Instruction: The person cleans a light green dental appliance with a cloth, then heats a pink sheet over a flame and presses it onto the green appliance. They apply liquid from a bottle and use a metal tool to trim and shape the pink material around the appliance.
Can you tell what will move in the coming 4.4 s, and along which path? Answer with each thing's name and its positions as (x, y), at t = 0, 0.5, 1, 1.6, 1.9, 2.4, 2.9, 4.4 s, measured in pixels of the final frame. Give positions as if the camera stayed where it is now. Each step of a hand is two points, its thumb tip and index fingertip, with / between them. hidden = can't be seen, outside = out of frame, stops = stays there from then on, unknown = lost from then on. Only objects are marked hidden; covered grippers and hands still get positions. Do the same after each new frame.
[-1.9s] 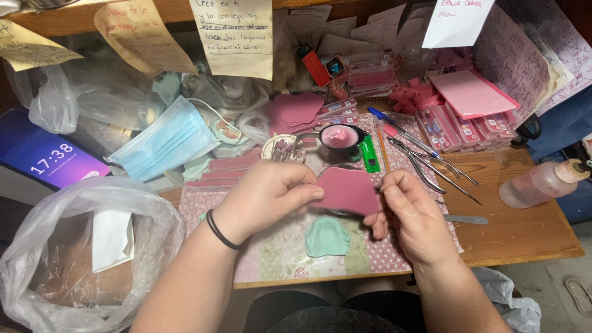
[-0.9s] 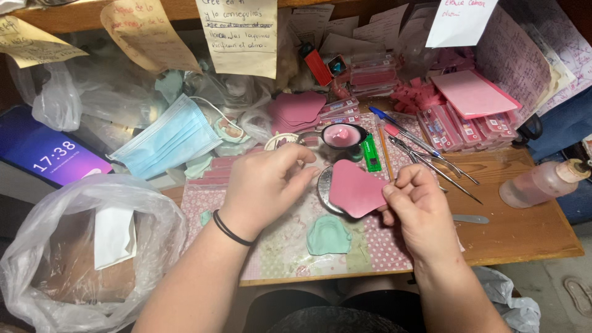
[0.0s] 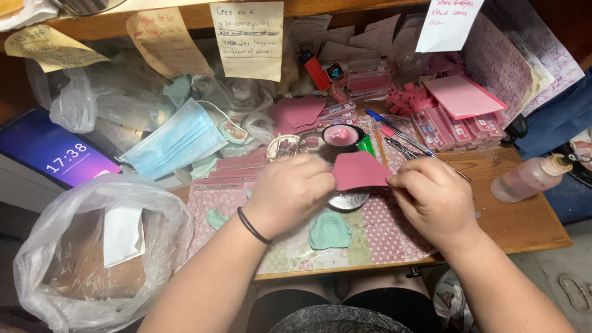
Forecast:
pink wax sheet: (359, 171) (336, 176) (363, 172) (338, 178) (363, 183) (338, 170) (350, 186) (347, 178)
left hand: (334, 184)/(328, 187) (313, 183)/(304, 185) (332, 182)/(326, 187) (312, 184)/(304, 186) (334, 197)/(329, 198) (312, 177)/(306, 177) (319, 170)/(314, 159) (318, 183)/(318, 179)
right hand: (392, 181)/(392, 183) (373, 191)/(369, 193) (396, 182)/(398, 184) (373, 193)/(371, 196) (402, 189)/(401, 192) (373, 181)/(370, 182) (380, 178)/(396, 167) (378, 180)/(375, 183)

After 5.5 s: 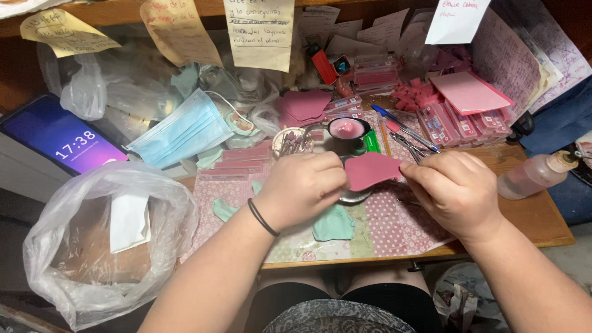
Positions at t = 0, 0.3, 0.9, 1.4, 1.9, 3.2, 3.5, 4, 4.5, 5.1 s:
pink wax sheet: (371, 171) (349, 160) (352, 172) (344, 180) (351, 157) (338, 206) (336, 216) (337, 215) (336, 214) (331, 216)
left hand: (349, 182)/(337, 184) (319, 169)/(314, 169) (322, 176)/(320, 176) (316, 163)/(320, 145) (327, 157)/(335, 140) (308, 220)/(301, 225) (317, 241)/(310, 241) (320, 235)/(312, 234) (326, 240)/(326, 230) (340, 235)/(312, 190)
right hand: (404, 171)/(408, 170) (380, 169)/(384, 171) (386, 180)/(389, 181) (371, 173)/(392, 163) (370, 170)/(372, 159) (375, 215)/(373, 214) (366, 234)/(367, 236) (359, 234)/(365, 240) (354, 245)/(346, 233) (357, 247)/(344, 227)

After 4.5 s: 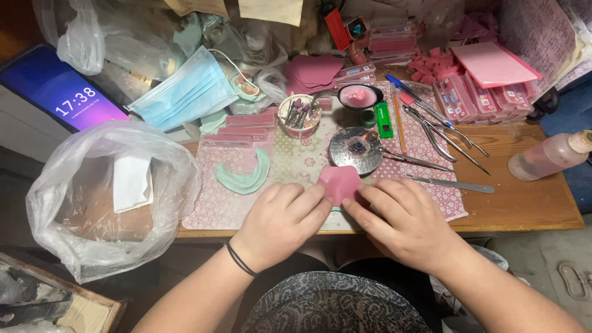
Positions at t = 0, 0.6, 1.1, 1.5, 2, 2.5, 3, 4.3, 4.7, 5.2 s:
pink wax sheet: (339, 184) (335, 187) (352, 205) (365, 225) (366, 231) (365, 234) (362, 243) (360, 216) (364, 219) (353, 233)
light green full-palate dental cast: hidden hidden (344, 196) (365, 207) (359, 211) (361, 215) (362, 218) (360, 240) (365, 247) (341, 215)
left hand: (328, 209)/(329, 200) (342, 207)/(316, 160) (337, 208)/(339, 166) (350, 227)/(358, 204) (355, 224)/(356, 206) (354, 224)/(357, 207) (354, 227)/(360, 209) (359, 250)/(359, 223) (360, 250)/(363, 227) (354, 227)/(365, 201)
right hand: (356, 217)/(349, 204) (359, 219)/(347, 199) (351, 219)/(356, 170) (361, 220)/(357, 212) (353, 225)/(356, 213) (356, 228)/(349, 209) (356, 232)/(353, 215) (370, 245)/(365, 221) (368, 240)/(368, 219) (373, 233)/(367, 226)

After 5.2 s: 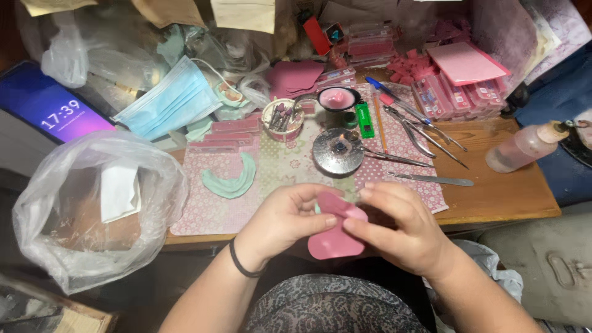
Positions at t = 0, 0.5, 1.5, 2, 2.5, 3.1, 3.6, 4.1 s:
pink wax sheet: (337, 228) (321, 218) (326, 199) (327, 199) (324, 197) (323, 190) (328, 187) (330, 186)
light green full-palate dental cast: (321, 210) (305, 200) (309, 187) (311, 187) (308, 185) (306, 175) stops
translucent alcohol torch bottle: (523, 147) (525, 147) (370, 220) (369, 217) (375, 216) (374, 222) (351, 238) (352, 232)
left hand: (336, 222)/(346, 197) (326, 211)/(321, 193) (319, 204)/(333, 179) (320, 205)/(333, 181) (318, 203)/(329, 178) (310, 187)/(315, 170) (310, 182)/(312, 163) (313, 182)/(314, 165)
right hand: (356, 228)/(349, 221) (498, 152)/(546, 126) (359, 240)/(378, 197) (360, 235)/(377, 197) (365, 234)/(382, 198) (363, 239)/(379, 202) (343, 257)/(354, 218) (342, 251)/(356, 211)

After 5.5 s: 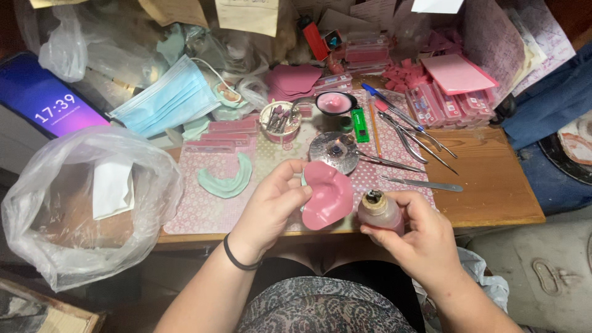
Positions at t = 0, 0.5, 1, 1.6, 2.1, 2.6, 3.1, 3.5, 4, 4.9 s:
pink wax sheet: (327, 195) (330, 209) (346, 222) (348, 247) (359, 236) (361, 233) (366, 234) (363, 230) (367, 250) (369, 250)
light green full-palate dental cast: (305, 185) (315, 191) (337, 200) (345, 222) (352, 246) (353, 241) (361, 243) (366, 240) (370, 261) (372, 270)
translucent alcohol torch bottle: (381, 214) (511, 162) stops
left hand: (311, 190)/(315, 174) (321, 202)/(324, 190) (336, 214)/(342, 206) (342, 232)/(335, 213) (336, 237)/(357, 209) (354, 245)/(357, 226) (350, 233)/(353, 220) (356, 244)/(367, 210) (357, 261)/(368, 231) (362, 261)/(369, 248)
right hand: (366, 232)/(383, 201) (490, 165)/(520, 148) (387, 227)/(392, 186) (381, 251)/(375, 197) (369, 252)/(362, 230) (349, 247)/(354, 231) (354, 245)/(355, 236) (361, 256)/(368, 219) (375, 272)/(381, 241) (375, 277)/(380, 262)

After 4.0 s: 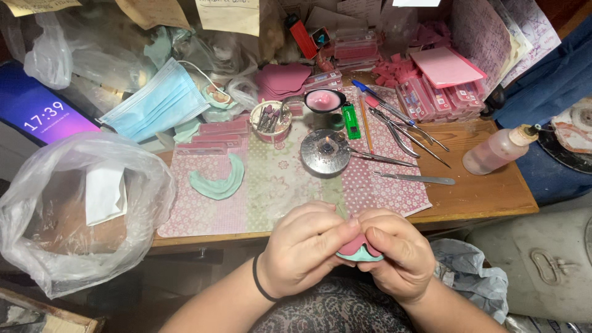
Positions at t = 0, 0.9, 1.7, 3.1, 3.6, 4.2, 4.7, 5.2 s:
pink wax sheet: (357, 244) (359, 244) (368, 243) (342, 232) (328, 204) (323, 185) (323, 185) (324, 196)
light green full-palate dental cast: (360, 255) (362, 263) (359, 252) (359, 226) (336, 190) (329, 170) (330, 169) (332, 182)
translucent alcohol torch bottle: (498, 150) (498, 150) (498, 150) (498, 150) (504, 149) (375, 212) (375, 215) (496, 154)
left hand: (346, 256)/(357, 225) (352, 255)/(358, 242) (344, 254)/(364, 230) (348, 238)/(351, 183) (334, 206)/(323, 179) (331, 188)/(309, 157) (330, 187)/(311, 156) (328, 196)/(316, 167)
right hand: (367, 266)/(371, 235) (366, 271)/(370, 255) (364, 263)/(366, 230) (366, 257)/(352, 242) (477, 157)/(506, 154) (358, 229)/(382, 193) (360, 233)/(380, 198) (476, 162)/(506, 150)

